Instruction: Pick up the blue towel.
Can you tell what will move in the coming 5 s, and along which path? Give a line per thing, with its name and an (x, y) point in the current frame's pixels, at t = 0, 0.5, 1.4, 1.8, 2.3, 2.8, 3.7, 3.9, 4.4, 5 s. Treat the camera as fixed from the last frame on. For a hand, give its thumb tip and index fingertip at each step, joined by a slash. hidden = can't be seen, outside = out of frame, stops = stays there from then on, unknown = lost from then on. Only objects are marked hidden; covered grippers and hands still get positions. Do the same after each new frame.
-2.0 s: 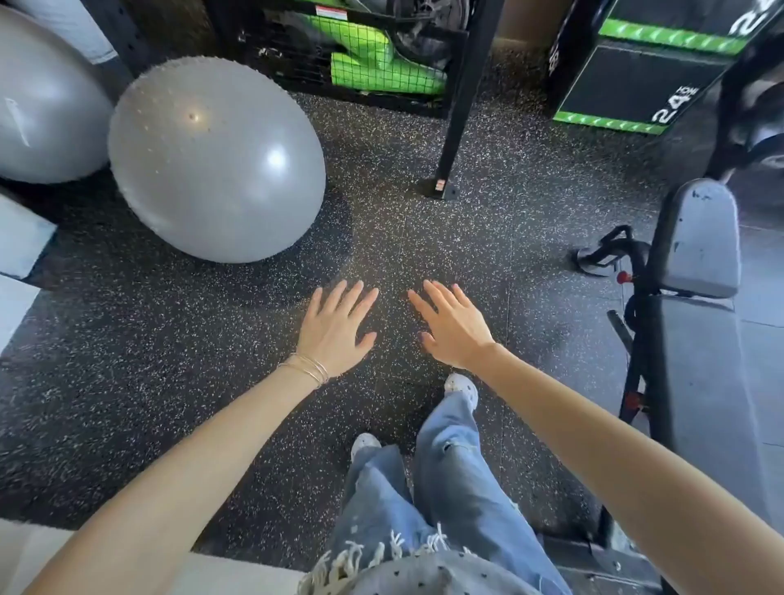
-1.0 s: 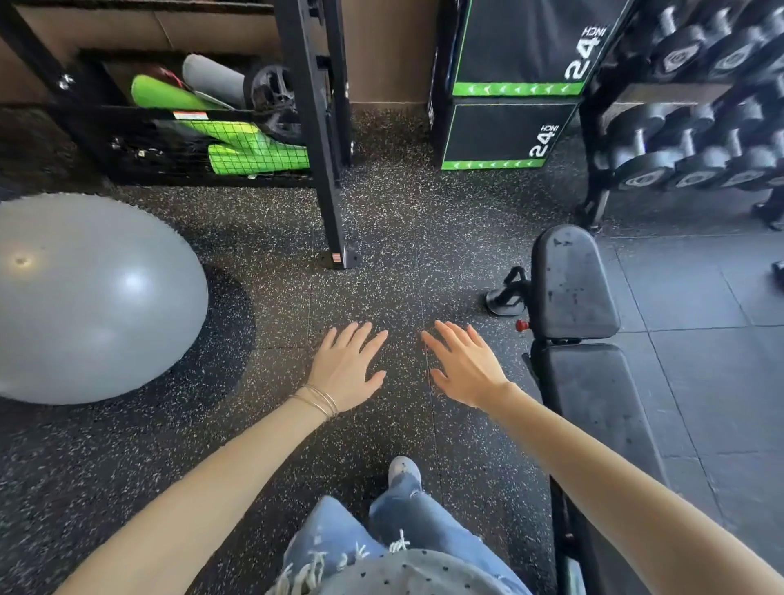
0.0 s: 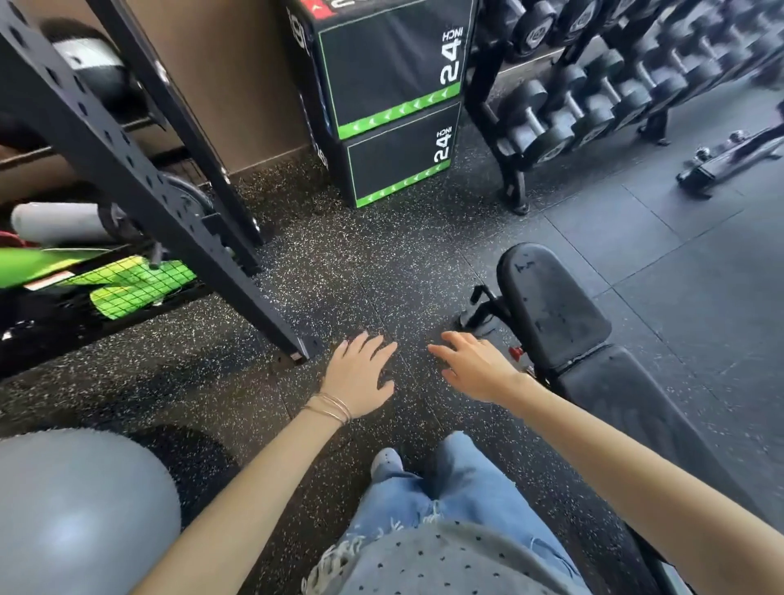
left hand: (393, 376)/(395, 336) (406, 298)/(405, 270) (425, 186)/(423, 173) (399, 115)/(399, 104) (411, 79)/(411, 71) (421, 39)/(418, 33) outside outside outside outside
right hand: (442, 366)/(428, 336) (458, 294)/(445, 274) (463, 170)/(455, 161) (434, 108)/(429, 99) (444, 74)/(437, 66) (448, 31)/(442, 24) outside outside outside outside

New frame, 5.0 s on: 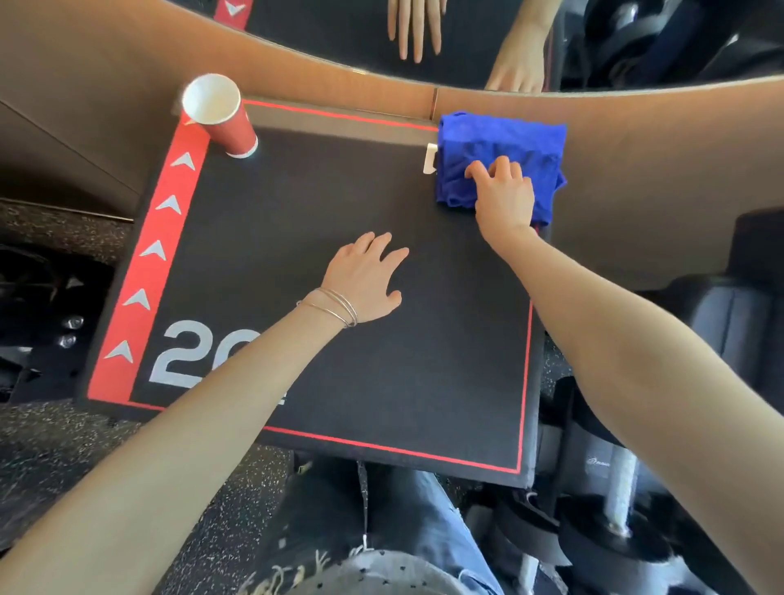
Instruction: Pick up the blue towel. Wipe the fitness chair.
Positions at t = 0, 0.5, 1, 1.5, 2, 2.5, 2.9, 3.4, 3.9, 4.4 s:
blue towel: (501, 162) (486, 245) (445, 348) (414, 393) (419, 400) (399, 435) outside outside outside outside
left hand: (398, 287)/(404, 242) (391, 327)/(405, 281) (328, 376)/(362, 335) (321, 382)/(360, 344) (323, 379)/(359, 343) (305, 391)/(355, 372) (302, 524)/(359, 541) outside outside outside
right hand: (497, 196)/(481, 172) (478, 283)/(464, 259) (417, 397)/(410, 366) (367, 387)/(408, 352) (357, 393)/(396, 356) (359, 430)/(379, 419) outside outside outside outside

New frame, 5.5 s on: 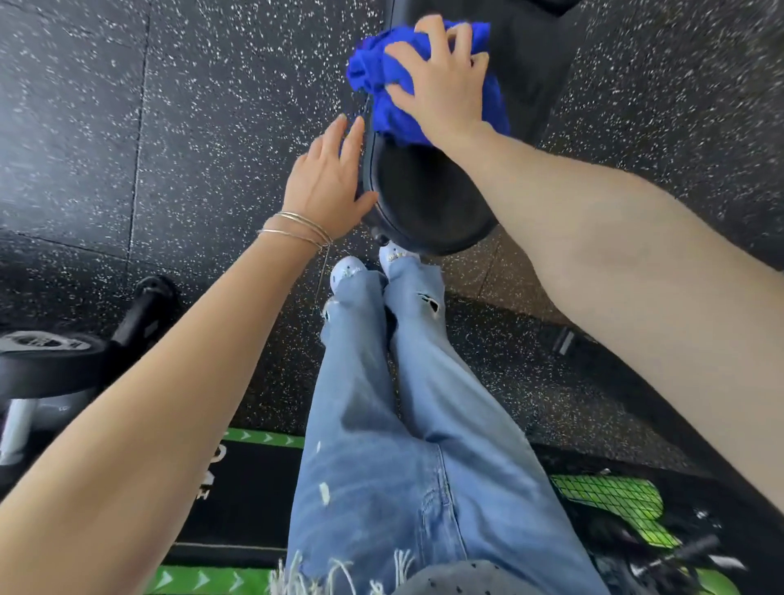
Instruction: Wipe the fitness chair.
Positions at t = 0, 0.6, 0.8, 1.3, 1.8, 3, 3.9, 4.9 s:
blue towel: (424, 83) (434, 210) (451, 215) (506, 108) (517, 99) (433, 18) outside outside
left hand: (371, 194)/(353, 116) (362, 193)/(353, 134) (388, 188)/(376, 123) (414, 181)/(385, 109) (430, 148)/(381, 76) (434, 157)/(370, 118) (438, 122)/(367, 77) (457, 2)/outside
right hand: (399, 89)/(401, 63) (410, 230)/(411, 203) (443, 237)/(425, 216) (503, 120)/(495, 95) (511, 119)/(489, 101) (442, 41)/(416, 35) outside outside

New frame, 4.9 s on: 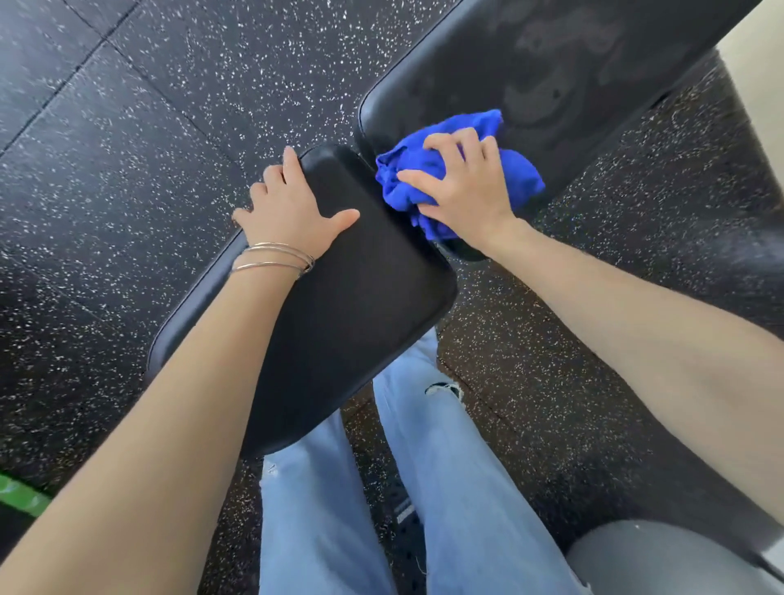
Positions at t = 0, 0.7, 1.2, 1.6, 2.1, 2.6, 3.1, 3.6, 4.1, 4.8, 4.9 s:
blue towel: (453, 172) (498, 230) (416, 102) (508, 47) (569, 146) (502, 229) (521, 168) (656, 45) (610, 83) (626, 47) (649, 5)
left hand: (354, 209)/(281, 145) (371, 188)/(312, 133) (378, 181)/(323, 126) (406, 142)/(367, 73) (405, 146)/(368, 73) (412, 141)/(368, 73) (437, 117)/(387, 53) (473, 89)/(419, 20) (481, 83)/(429, 10) (483, 71)/(430, 12) (484, 65)/(429, 11)
right hand: (428, 212)/(414, 196) (478, 261)/(466, 241) (400, 125)/(386, 102) (486, 31)/(499, 3) (554, 146)/(553, 120) (497, 260)/(477, 238) (503, 180)/(500, 149) (649, 48)/(661, 19) (620, 109)/(590, 96) (629, 74)/(607, 61) (646, 14)/outside

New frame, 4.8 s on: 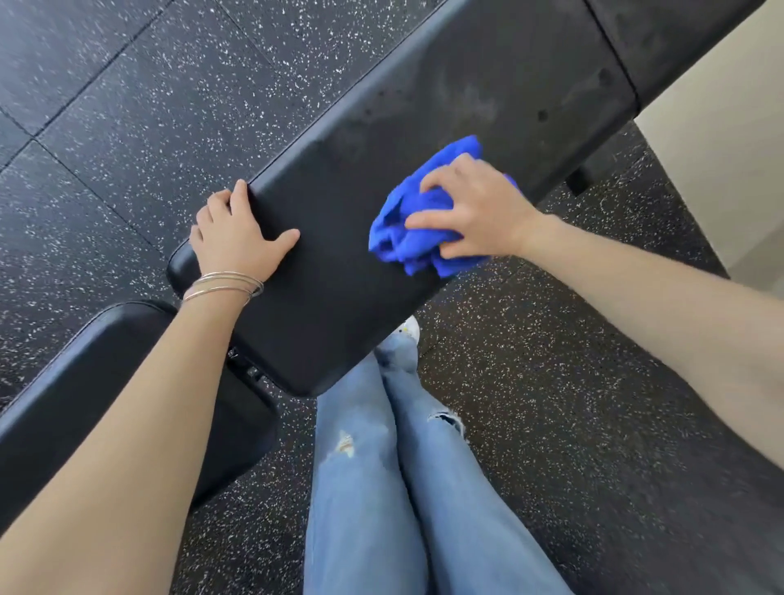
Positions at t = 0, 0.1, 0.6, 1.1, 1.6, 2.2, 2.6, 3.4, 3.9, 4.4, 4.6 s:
blue towel: (436, 209) (455, 172) (396, 167) (333, 128) (446, 73) (497, 94) (460, 188) (522, 158) (522, 159) (585, 72) (531, 130)
left hand: (294, 229)/(236, 178) (292, 225)/(235, 178) (287, 220)/(245, 171) (305, 207)/(271, 161) (315, 203)/(274, 151) (368, 166)/(324, 98) (378, 156)/(345, 87) (430, 107)/(382, 42) (445, 100)/(400, 35) (452, 96)/(399, 34) (447, 91)/(397, 37)
right hand: (439, 234)/(422, 219) (450, 182)/(442, 156) (402, 188)/(376, 181) (307, 134)/(303, 118) (426, 78)/(436, 51) (486, 110)/(499, 78) (470, 206)/(458, 208) (527, 171)/(516, 160) (517, 195)/(518, 170) (571, 108)/(585, 78) (538, 160)/(523, 162)

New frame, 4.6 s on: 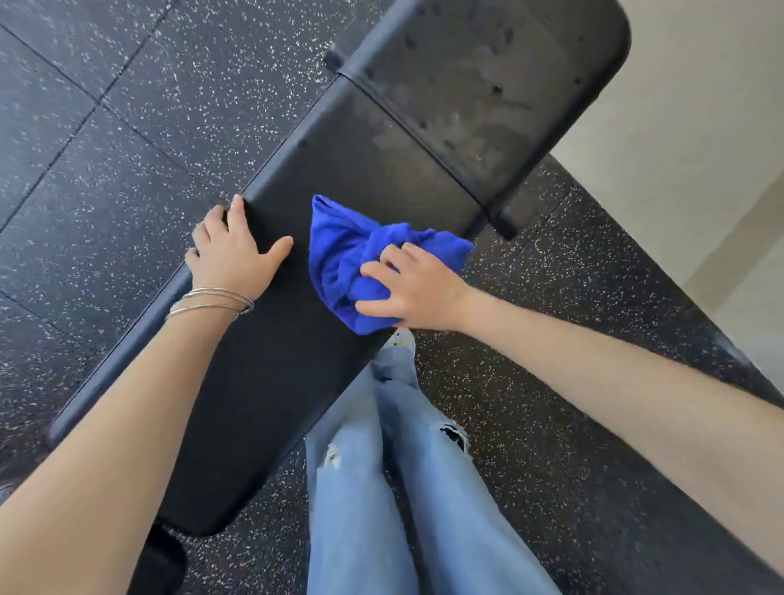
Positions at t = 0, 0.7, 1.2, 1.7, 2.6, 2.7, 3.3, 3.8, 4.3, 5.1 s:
blue towel: (377, 260) (372, 147) (362, 104) (358, 95) outside (413, 50) (424, 14) outside (530, 84) (558, 93)
left hand: (287, 237)/(230, 194) (281, 232)/(233, 189) (289, 219)/(254, 166) (308, 200)/(268, 144) (343, 163)/(294, 110) (354, 150)/(304, 97) (381, 116)/(324, 72) (386, 124)/(326, 70) (375, 134)/(327, 65) (369, 141)/(328, 73)
right hand: (390, 287)/(374, 292) (359, 154)/(359, 140) (354, 111)/(353, 94) (345, 109)/(339, 87) (435, 6)/outside (407, 67)/(401, 41) (404, 21)/outside (500, 11)/outside (533, 99)/(528, 70) (546, 102)/(559, 82)

